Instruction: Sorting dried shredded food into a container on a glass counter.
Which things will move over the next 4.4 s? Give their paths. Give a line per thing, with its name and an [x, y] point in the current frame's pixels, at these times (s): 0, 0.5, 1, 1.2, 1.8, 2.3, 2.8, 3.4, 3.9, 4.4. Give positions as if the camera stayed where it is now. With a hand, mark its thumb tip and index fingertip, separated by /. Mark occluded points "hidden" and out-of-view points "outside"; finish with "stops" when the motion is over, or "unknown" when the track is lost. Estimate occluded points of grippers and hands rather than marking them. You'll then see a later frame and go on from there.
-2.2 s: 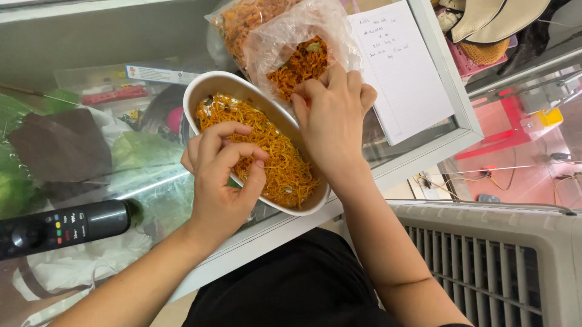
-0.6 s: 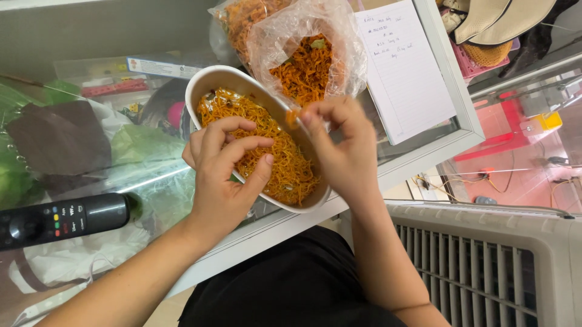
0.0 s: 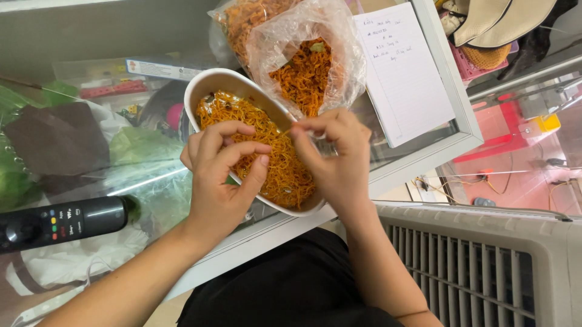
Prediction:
small pinch of orange dried shreds: [287, 131] [272, 152] [266, 160] [267, 159] [278, 163] hidden hidden hidden hidden hidden
left hand: [265, 162]/[266, 154] [268, 163]/[266, 153] [265, 166]/[260, 159] [266, 166]/[262, 159] [269, 172]/[266, 164] [266, 168]/[258, 167] [262, 158]/[268, 155] [261, 152]/[265, 150] [254, 154]/[261, 152] [252, 162]/[257, 157]
right hand: [295, 130]/[297, 128] [276, 161]/[280, 151] [272, 170]/[276, 159] [272, 169]/[278, 161] [289, 159]/[292, 156] [298, 153]/[305, 154] [335, 133]/[330, 130] [334, 128]/[334, 119] [321, 98]/[327, 88] [319, 102]/[322, 100]

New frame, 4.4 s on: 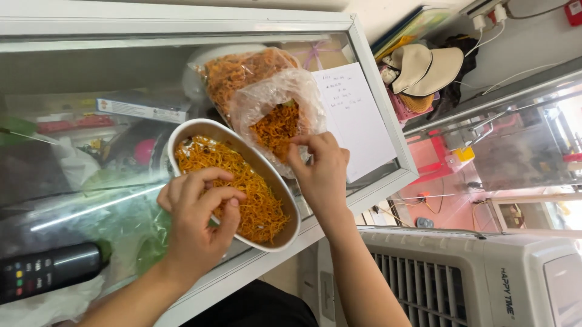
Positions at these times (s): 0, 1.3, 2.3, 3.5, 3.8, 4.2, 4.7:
small pinch of orange dried shreds: [290, 143] [302, 148] [258, 195] [211, 165] [230, 151] [217, 169] [217, 173]
left hand: [236, 205]/[240, 200] [245, 208]/[246, 207] [203, 184]/[209, 180] [196, 176]/[190, 171] [188, 174]/[183, 173] [216, 185]/[206, 176] [213, 186]/[208, 182]
right hand: [291, 147]/[293, 145] [309, 152]/[304, 152] [262, 199]/[265, 191] [226, 163]/[227, 156] [234, 155]/[234, 148] [227, 167]/[227, 160] [224, 172]/[227, 164]

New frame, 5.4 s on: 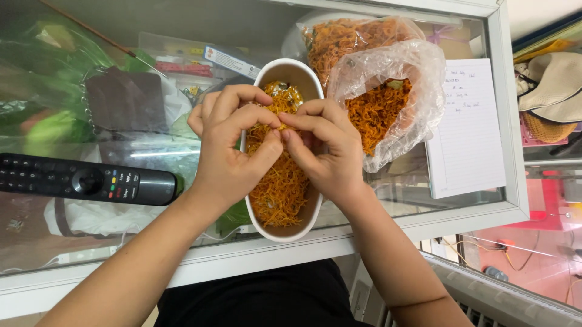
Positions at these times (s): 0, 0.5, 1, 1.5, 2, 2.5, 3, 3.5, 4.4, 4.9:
small pinch of orange dried shreds: [282, 127] [283, 129] [295, 129] [308, 132] [289, 120] [308, 113] [300, 114] [290, 121] stops
left hand: [277, 136]/[274, 129] [280, 141]/[273, 137] [279, 144]/[275, 139] [277, 125]/[272, 120] [282, 132]/[282, 124] [287, 147]/[285, 138] [284, 125]/[280, 117] [287, 132]/[279, 124] [285, 128]/[280, 123] [283, 137]/[279, 127]
right hand: [286, 133]/[285, 117] [287, 134]/[292, 123] [306, 128]/[308, 124] [308, 133]/[313, 134] [296, 122]/[300, 119] [312, 111]/[314, 110] [302, 120]/[308, 110] [292, 122]/[298, 118] [289, 125]/[297, 124] [287, 131]/[293, 127]

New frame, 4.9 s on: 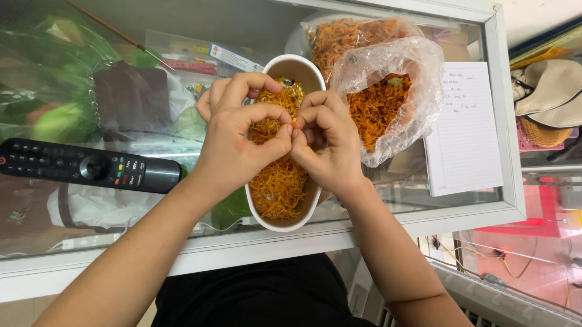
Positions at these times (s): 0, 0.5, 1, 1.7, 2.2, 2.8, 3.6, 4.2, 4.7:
small pinch of orange dried shreds: [294, 124] [290, 128] [290, 123] [307, 110] [294, 117] [290, 122] [315, 113] [306, 116] [296, 121]
left hand: [289, 137]/[285, 127] [287, 139]/[283, 128] [285, 132]/[280, 127] [282, 132]/[274, 132] [290, 129]/[285, 121] [286, 129]/[282, 124] [274, 120]/[270, 116] [287, 129]/[285, 120] [291, 136]/[286, 129]
right hand: [293, 132]/[299, 128] [295, 135]/[299, 130] [292, 128]/[298, 123] [310, 115]/[314, 110] [293, 120]/[302, 118] [292, 128]/[298, 120] [323, 112]/[326, 110] [309, 118]/[315, 115] [300, 119]/[306, 117]

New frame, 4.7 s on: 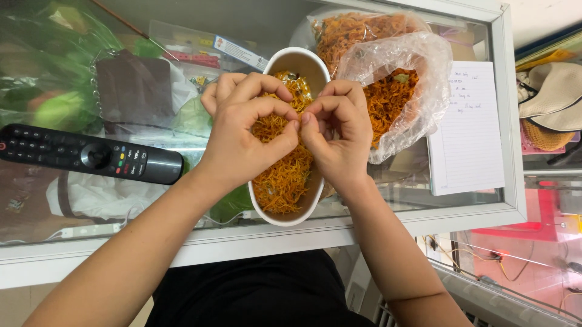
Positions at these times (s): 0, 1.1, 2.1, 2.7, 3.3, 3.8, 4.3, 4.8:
clump of orange dried shreds: hidden hidden hidden hidden hidden [378, 113] [358, 115] [305, 118]
left hand: [296, 131]/[290, 124] [290, 125]/[286, 118] [284, 117]/[274, 110] [277, 115]/[276, 112] [272, 117]/[272, 112] [273, 118]/[274, 113] [284, 122]/[285, 109] [291, 139]/[286, 126]
right hand: [305, 115]/[311, 113] [298, 118]/[303, 113] [309, 142]/[315, 132] [372, 126]/[376, 114] [387, 115]/[389, 113] [384, 120]/[388, 114] [377, 119]/[380, 112] [325, 129]/[328, 122]

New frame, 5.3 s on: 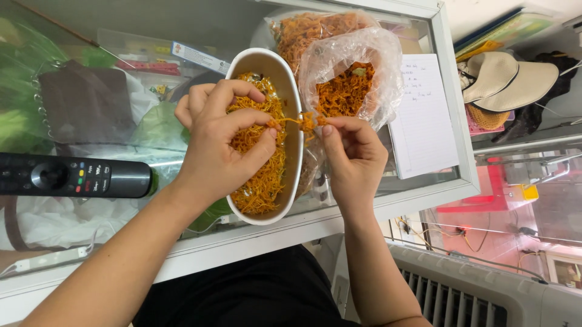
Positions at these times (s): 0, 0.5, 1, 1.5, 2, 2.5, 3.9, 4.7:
clump of orange dried shreds: [295, 123] [277, 120] [266, 111] [261, 107] [264, 109] [270, 107] hidden [262, 111]
left hand: [272, 137]/[268, 129] [272, 133]/[265, 126] [262, 125]/[260, 115] [258, 119]/[258, 110] [258, 121]/[262, 113] [268, 120]/[265, 110] unknown
right hand: [328, 127]/[330, 122] [348, 119]/[354, 113] [276, 114]/[277, 101] [286, 115]/[280, 95] [287, 110]/[292, 107] [282, 116]/[289, 110] [277, 145]/[286, 141] [282, 128]/[296, 123]

